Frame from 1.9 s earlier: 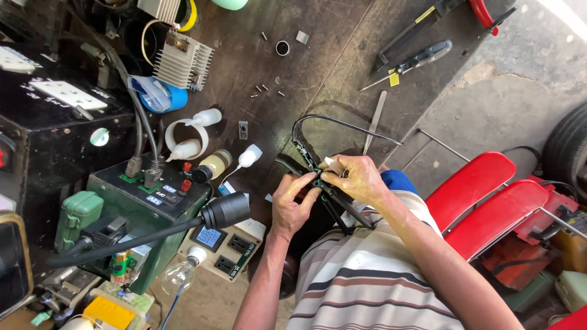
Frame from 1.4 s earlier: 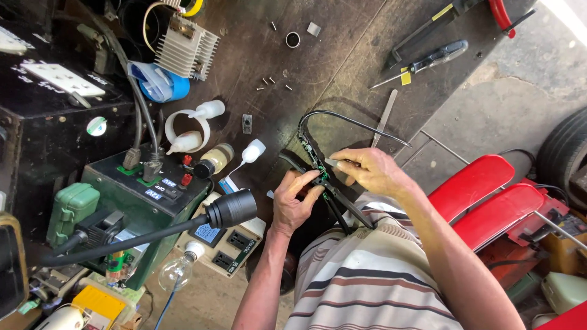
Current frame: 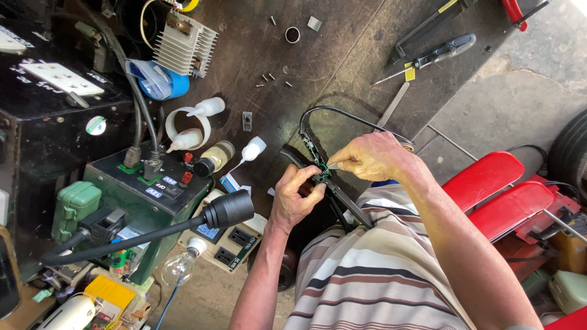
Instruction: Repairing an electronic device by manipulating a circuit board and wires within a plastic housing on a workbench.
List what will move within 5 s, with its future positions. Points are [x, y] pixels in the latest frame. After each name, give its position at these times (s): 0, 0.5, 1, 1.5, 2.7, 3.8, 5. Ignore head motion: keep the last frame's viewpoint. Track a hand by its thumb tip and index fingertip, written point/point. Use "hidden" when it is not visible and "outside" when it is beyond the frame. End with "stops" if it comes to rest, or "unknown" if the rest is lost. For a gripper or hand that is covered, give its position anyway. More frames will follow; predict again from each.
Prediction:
right hand: [341, 164]/[328, 164] [342, 165]/[329, 167] [338, 166]/[325, 170] [335, 168]/[331, 176] [334, 168]/[327, 173] [332, 169]/[328, 174] [336, 183]/[336, 174]

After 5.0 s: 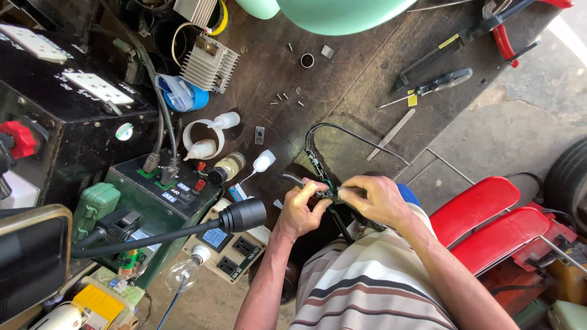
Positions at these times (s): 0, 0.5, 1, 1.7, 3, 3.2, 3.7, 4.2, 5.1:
black plastic device housing with circuit board, wires and cord: [330, 192] [333, 197] [332, 195] [331, 195] [328, 198] [331, 197] [334, 196] [333, 198] [342, 197]
left hand: [331, 198]/[329, 189] [330, 199]/[328, 188] [330, 199]/[328, 186] [328, 200]/[315, 192] [320, 202]/[320, 211] [322, 200]/[322, 198] [323, 200]/[321, 194] [343, 228]/[320, 201] [327, 217]/[317, 186]
right hand: [341, 197]/[341, 188] [342, 213]/[342, 197] [342, 213]/[330, 189] [342, 212]/[327, 186] [344, 215]/[319, 193] [345, 215]/[324, 189] [344, 214]/[326, 188] [342, 204]/[329, 180] [339, 195]/[335, 179]

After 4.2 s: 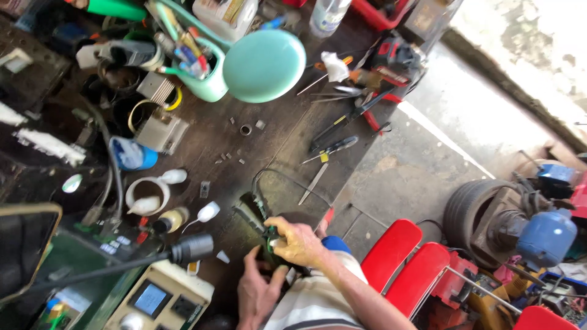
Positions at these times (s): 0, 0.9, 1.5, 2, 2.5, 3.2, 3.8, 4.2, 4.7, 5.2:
black plastic device housing with circuit board, wires and cord: [271, 240] [280, 241] [284, 237] [290, 235] [278, 220] [285, 226] [287, 230] [288, 231] [291, 235] [292, 229]
left hand: [281, 266]/[260, 246] [268, 263]/[257, 233] [264, 257]/[255, 227] [261, 255]/[266, 230] [251, 243]/[253, 238] [249, 240]/[251, 235] [255, 247]/[252, 238] [262, 254]/[254, 235] [265, 257]/[253, 240] [261, 251]/[257, 239]
right hand: [279, 245]/[267, 225] [277, 239]/[272, 225] [279, 235]/[273, 220] [277, 239]/[282, 214] [275, 222]/[283, 223] [281, 230]/[298, 240] [287, 241]/[296, 243] [302, 223]/[314, 199] [311, 229]/[310, 211] [320, 214]/[319, 213]

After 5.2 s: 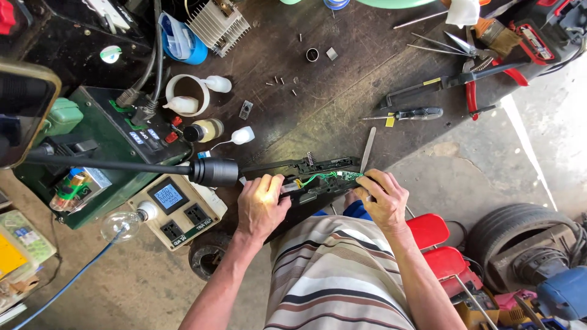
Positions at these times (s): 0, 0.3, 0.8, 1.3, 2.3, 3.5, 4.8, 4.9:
black plastic device housing with circuit board, wires and cord: [321, 186] [319, 184] [315, 189] [314, 187] [320, 190] [320, 194] [301, 199] [301, 198]
left hand: [281, 195]/[282, 182] [286, 194]/[284, 182] [283, 190]/[284, 185] [280, 187]/[285, 176] [297, 202]/[296, 185] [288, 195]/[284, 178] [292, 204]/[281, 185] [293, 204]/[282, 186]
right hand: [357, 183]/[357, 181] [354, 185]/[352, 180] [352, 189]/[351, 186] [352, 189]/[351, 185] [351, 188]/[346, 191] [368, 194]/[378, 182] [305, 170]/[300, 171] [303, 168]/[296, 169]

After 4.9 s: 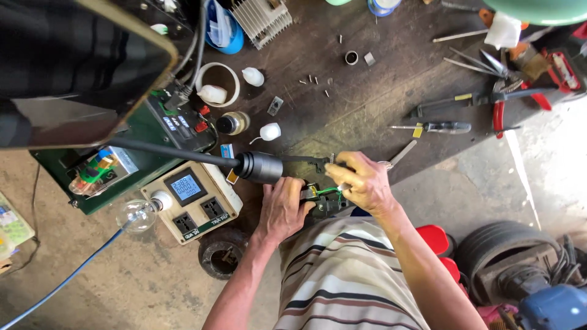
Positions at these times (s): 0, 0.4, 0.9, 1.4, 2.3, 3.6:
left hand: [313, 207]/[304, 187] [317, 208]/[313, 201] [325, 209]/[322, 206] [324, 201]/[317, 202] [330, 206]/[325, 206] [327, 208]/[323, 204]
right hand: [332, 171]/[325, 171] [338, 190]/[336, 184] [340, 201]/[339, 193] [340, 199]/[338, 194] [342, 201]/[341, 192] [335, 204]/[332, 199]

